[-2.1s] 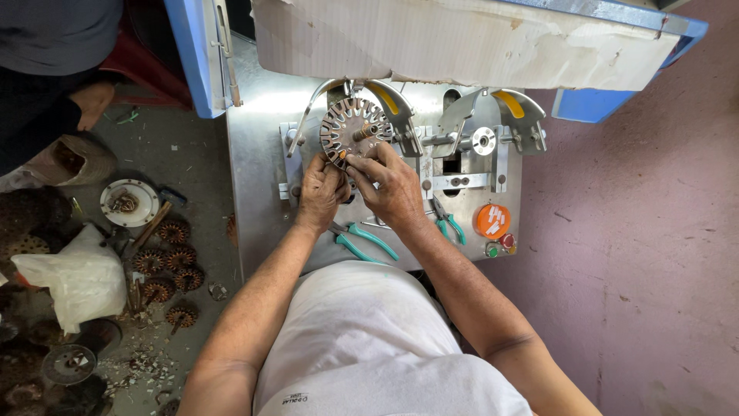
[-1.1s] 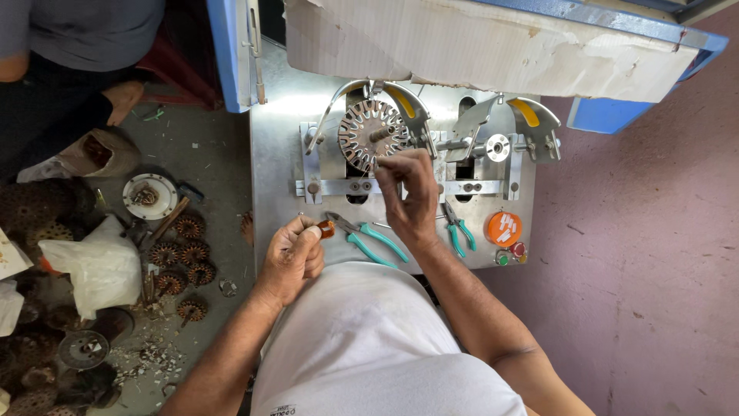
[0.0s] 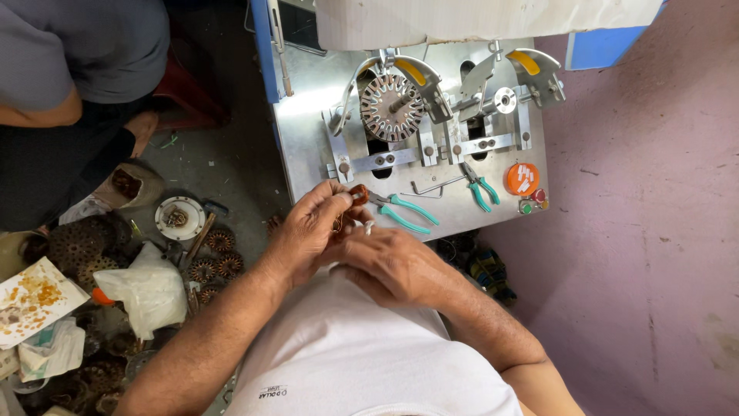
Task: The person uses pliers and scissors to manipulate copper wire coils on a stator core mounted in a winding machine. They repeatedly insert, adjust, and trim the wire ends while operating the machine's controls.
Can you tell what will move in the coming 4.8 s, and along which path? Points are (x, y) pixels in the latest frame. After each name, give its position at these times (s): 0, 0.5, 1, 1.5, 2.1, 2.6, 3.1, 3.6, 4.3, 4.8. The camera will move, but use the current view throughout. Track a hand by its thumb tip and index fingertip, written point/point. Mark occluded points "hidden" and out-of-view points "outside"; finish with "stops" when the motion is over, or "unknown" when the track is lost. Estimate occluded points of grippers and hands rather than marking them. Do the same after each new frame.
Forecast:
small copper wire coil: (357, 195) (364, 186) (361, 161) (402, 116) hidden hidden hidden hidden hidden hidden
left hand: (345, 196)/(355, 204) (352, 175)/(362, 194) (338, 136)/(374, 130) (392, 120)/(393, 97) (335, 158)/(350, 150) (320, 169)/(326, 165) (342, 166)/(350, 161) (368, 116)/(362, 106) (375, 83)/(363, 69) (376, 85)/(363, 71)
right hand: (337, 278)/(335, 261) (369, 199)/(370, 180) (367, 190)/(369, 155) (409, 129)/(408, 115) outside outside outside (429, 116)/(427, 94) (408, 132)/(413, 103) (398, 140)/(413, 113)

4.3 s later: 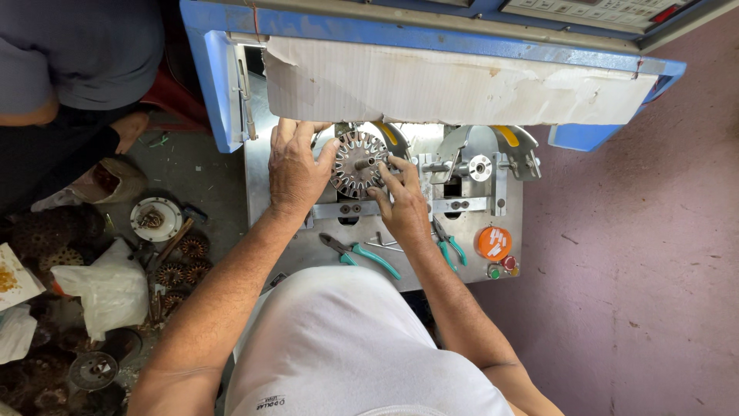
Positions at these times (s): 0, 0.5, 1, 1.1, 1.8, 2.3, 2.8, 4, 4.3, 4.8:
left hand: (336, 143)/(325, 127) (338, 144)/(327, 128) (335, 145)/(326, 128) (333, 143)/(325, 127) (326, 120)/(309, 119) (332, 204)/(315, 174) (342, 204)/(319, 161) (341, 203)/(320, 158) (342, 206)/(320, 154) (335, 194)/(324, 175)
right hand: (372, 190)/(379, 163) (359, 197)/(378, 173) (343, 216)/(352, 191) (354, 205)/(364, 184) (367, 191)/(379, 168) (361, 171)/(365, 159) (361, 172)/(365, 166) (360, 170)/(363, 165) (356, 169)/(359, 156) (373, 175)/(373, 157)

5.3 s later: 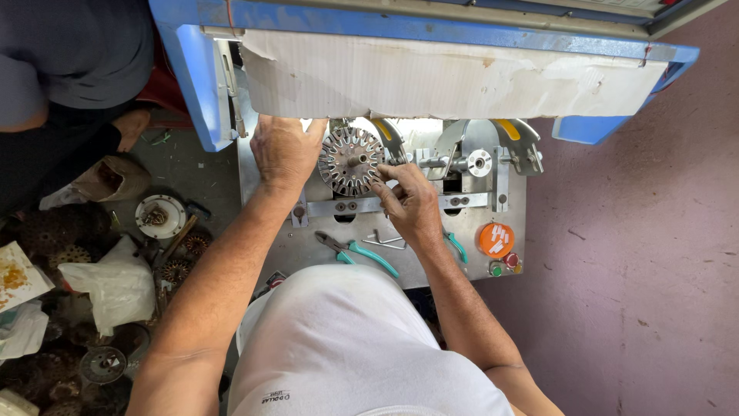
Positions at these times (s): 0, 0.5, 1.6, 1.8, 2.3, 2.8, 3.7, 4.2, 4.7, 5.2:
thin copper wire end: hidden hidden (349, 213) (346, 200) (353, 199) (357, 203) stops
left hand: (329, 117)/(308, 118) (324, 157)/(322, 160) (358, 233)/(353, 236) (344, 248)/(339, 244) (293, 299)/(269, 252) (300, 300)/(268, 253) (289, 298)/(283, 285) (268, 299)/(247, 259) (269, 302)/(253, 260) (272, 285)/(265, 257)
right hand: (374, 187)/(378, 170) (355, 198)/(377, 153) (358, 188)/(342, 182) (356, 193)/(349, 192) (364, 200)/(360, 201) (367, 206)/(363, 207) stops

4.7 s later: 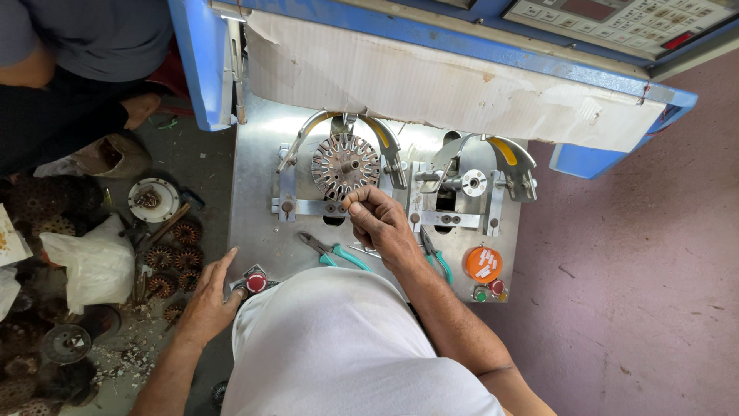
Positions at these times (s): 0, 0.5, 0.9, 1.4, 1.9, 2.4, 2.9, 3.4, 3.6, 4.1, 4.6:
thin copper wire end: (343, 201) (343, 201) (342, 202) (340, 202) (339, 203) (341, 190) (336, 197) (334, 213) stops
left hand: (243, 294)/(233, 249) (247, 276)/(245, 247) (268, 282)/(256, 256) (264, 278)/(255, 255) (263, 274)/(253, 252) (290, 245)/(282, 228) (296, 243)/(291, 230) (336, 214)/(303, 163) (337, 209)/(304, 161) (337, 210)/(305, 162) (330, 214)/(302, 169)
right hand: (350, 205)/(346, 207) (352, 205)/(347, 207) (350, 205)/(346, 207) (347, 206)/(343, 209) (346, 206)/(342, 208) (348, 193)/(343, 195) (344, 201)/(339, 203) (341, 222)/(338, 223) stops

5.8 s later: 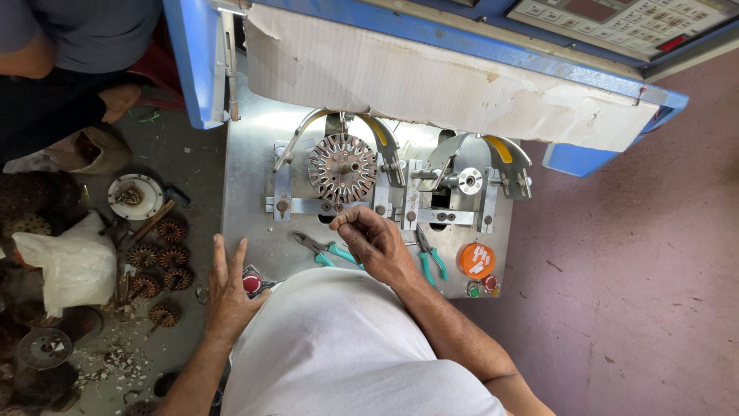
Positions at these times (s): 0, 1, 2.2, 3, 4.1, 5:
left hand: (272, 294)/(244, 239) (255, 284)/(228, 242) (253, 286)/(232, 246) (217, 258)/(218, 229) (280, 219)/(279, 223) (289, 239)/(287, 239)
right hand: (340, 229)/(335, 229) (335, 230)/(330, 230) (346, 235)/(343, 236) (339, 241)/(336, 241) (294, 263)/(303, 266) (314, 229)/(308, 218)

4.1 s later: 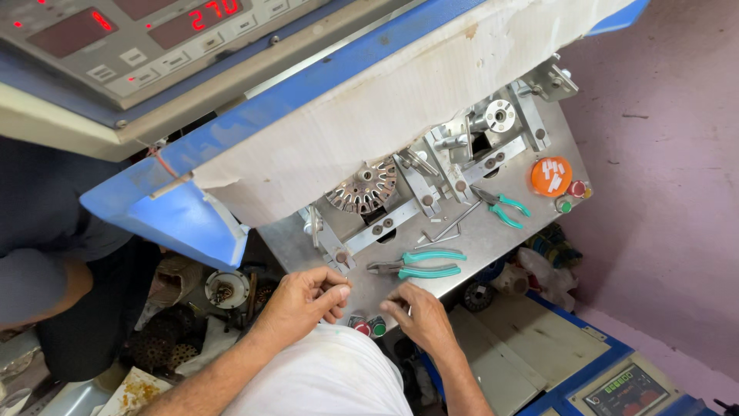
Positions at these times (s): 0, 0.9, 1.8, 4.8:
left hand: (345, 291)/(346, 292) (364, 305)/(363, 303) (254, 287)/(253, 280) outside
right hand: (381, 307)/(390, 303) (379, 276)/(366, 265) (378, 259)/(374, 254) (423, 222)/(420, 229)

